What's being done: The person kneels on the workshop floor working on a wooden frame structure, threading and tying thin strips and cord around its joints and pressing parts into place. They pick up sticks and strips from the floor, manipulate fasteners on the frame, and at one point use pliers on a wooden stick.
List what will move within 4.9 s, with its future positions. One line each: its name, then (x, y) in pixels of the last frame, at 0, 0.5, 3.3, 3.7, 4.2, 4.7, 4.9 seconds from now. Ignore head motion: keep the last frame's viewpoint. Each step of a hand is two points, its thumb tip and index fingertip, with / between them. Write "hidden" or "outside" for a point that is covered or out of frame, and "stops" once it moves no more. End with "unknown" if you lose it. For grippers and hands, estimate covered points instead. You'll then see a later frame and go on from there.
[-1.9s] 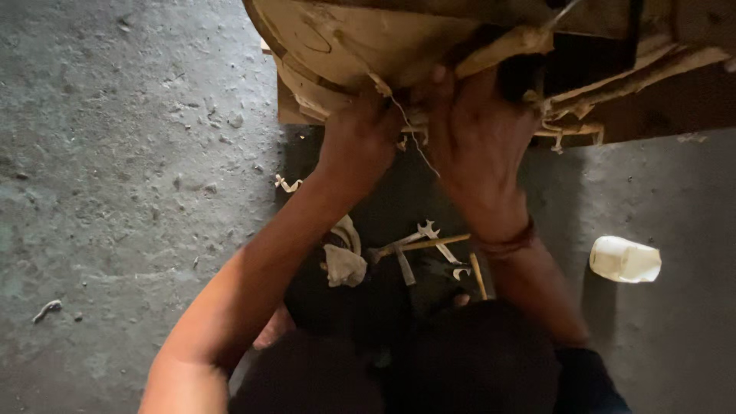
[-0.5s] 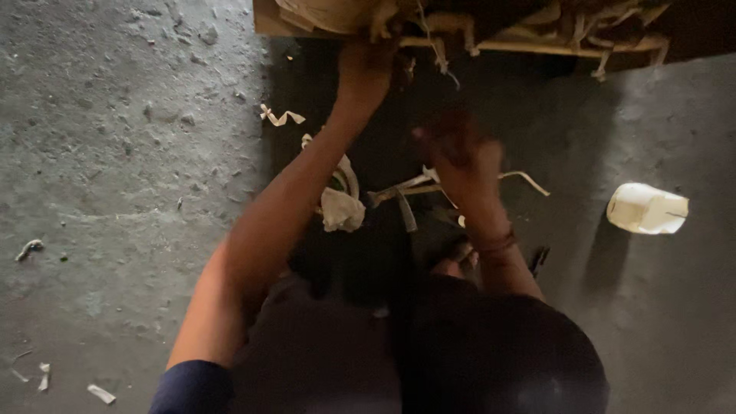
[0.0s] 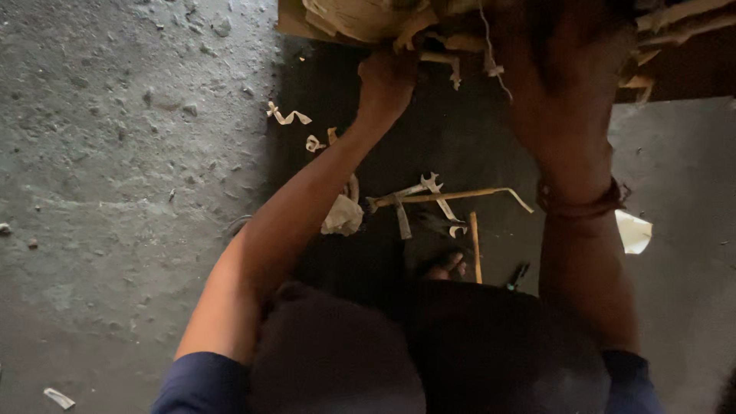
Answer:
green-handled pliers: (517, 277) (517, 277) (517, 277) (517, 277) (517, 277) (484, 310) (497, 296)
left hand: (422, 46)/(416, 39) (405, 45)/(408, 64) (389, 131)/(383, 136) (360, 236)/(374, 228) (325, 232)/(336, 229) (336, 238)/(344, 229) (367, 226)/(373, 211)
right hand: (500, 14)/outside (431, 75)/(445, 56) (421, 261)/(428, 254) (423, 277)/(435, 275) (416, 271)/(439, 269) (473, 303)/(493, 301) (491, 289)/(493, 287)

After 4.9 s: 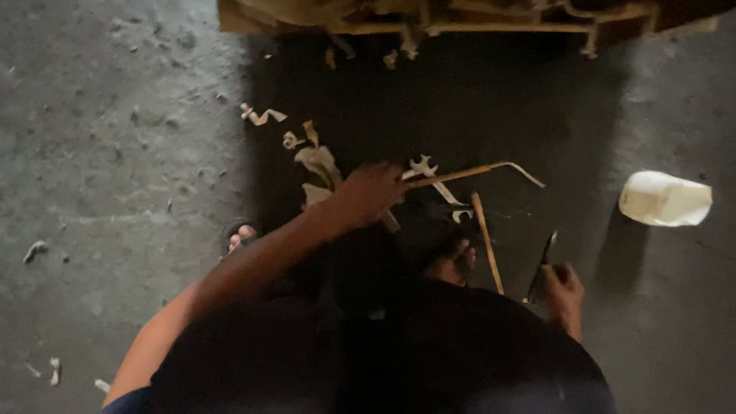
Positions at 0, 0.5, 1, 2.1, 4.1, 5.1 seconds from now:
green-handled pliers: (543, 265) (436, 106) (438, 66) (419, 201) (411, 228) (409, 226)
left hand: (399, 202)/(404, 187) (399, 145)/(409, 144) (376, 82)/(382, 84) (433, 14)/outside (365, 44)/(372, 42) (357, 30)/(343, 24)
right hand: (538, 260)/(541, 259) (435, 157)/(430, 135) (462, 113)/(442, 90) (427, 225)/(417, 209) (405, 237)/(422, 205) (411, 240)/(426, 221)

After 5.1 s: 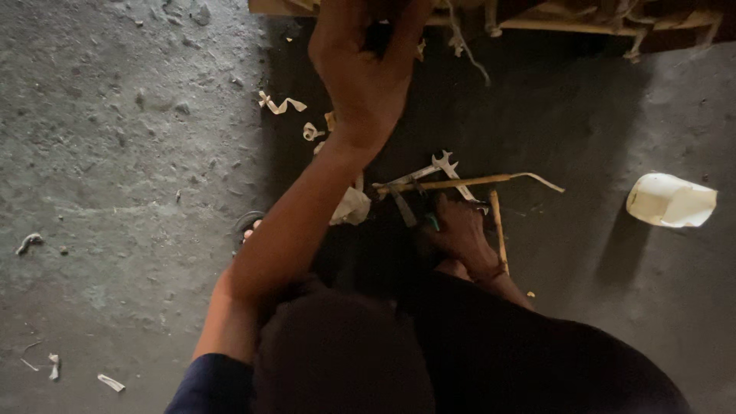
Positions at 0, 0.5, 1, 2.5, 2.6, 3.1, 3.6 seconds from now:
left hand: (419, 4)/outside (444, 3)/outside outside outside outside outside outside
right hand: (425, 226)/(440, 207) (443, 179)/(448, 160) (513, 97)/(535, 80) (367, 27)/outside (373, 35)/outside outside outside

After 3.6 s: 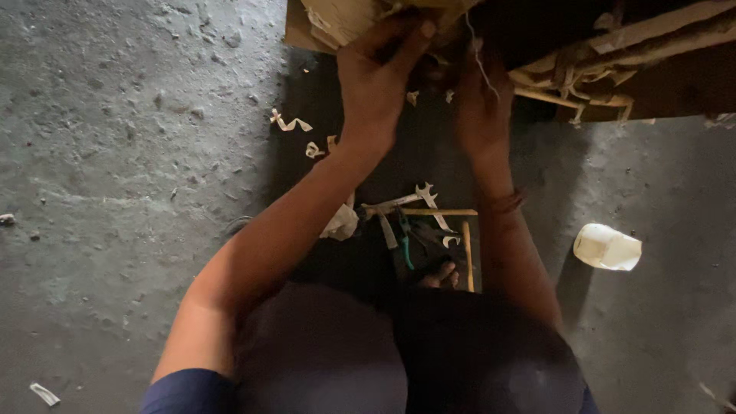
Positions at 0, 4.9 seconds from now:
dark-handled knife: (389, 233) (461, 179)
right hand: (469, 53)/(451, 46) (465, 92)/(454, 99)

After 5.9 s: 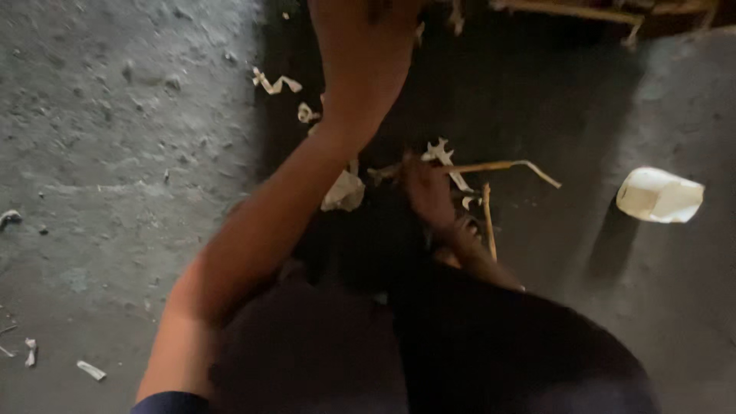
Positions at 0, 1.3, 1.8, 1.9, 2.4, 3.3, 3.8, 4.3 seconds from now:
long thin pale tying strip: hidden hidden hidden hidden hidden (483, 147) (559, 217) (461, 121)
left hand: outside/(405, 4) outside unknown
right hand: (402, 166)/(407, 160) outside outside unknown

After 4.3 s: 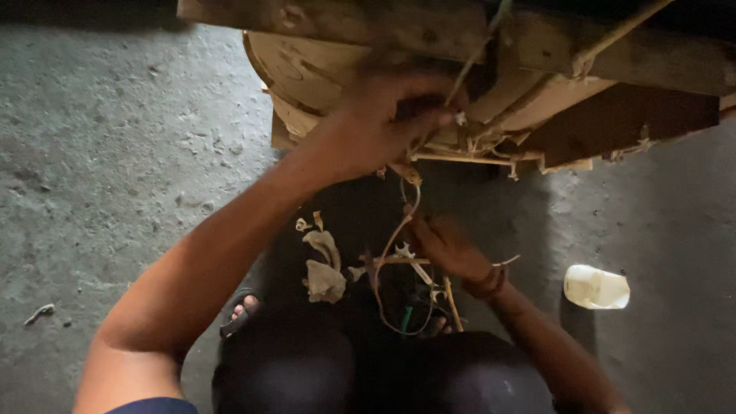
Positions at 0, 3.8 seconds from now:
long thin pale tying strip: (397, 230) (417, 143)
left hand: (444, 120)/(453, 93) outside
right hand: (408, 218)/(415, 233) (395, 124)/(400, 100)

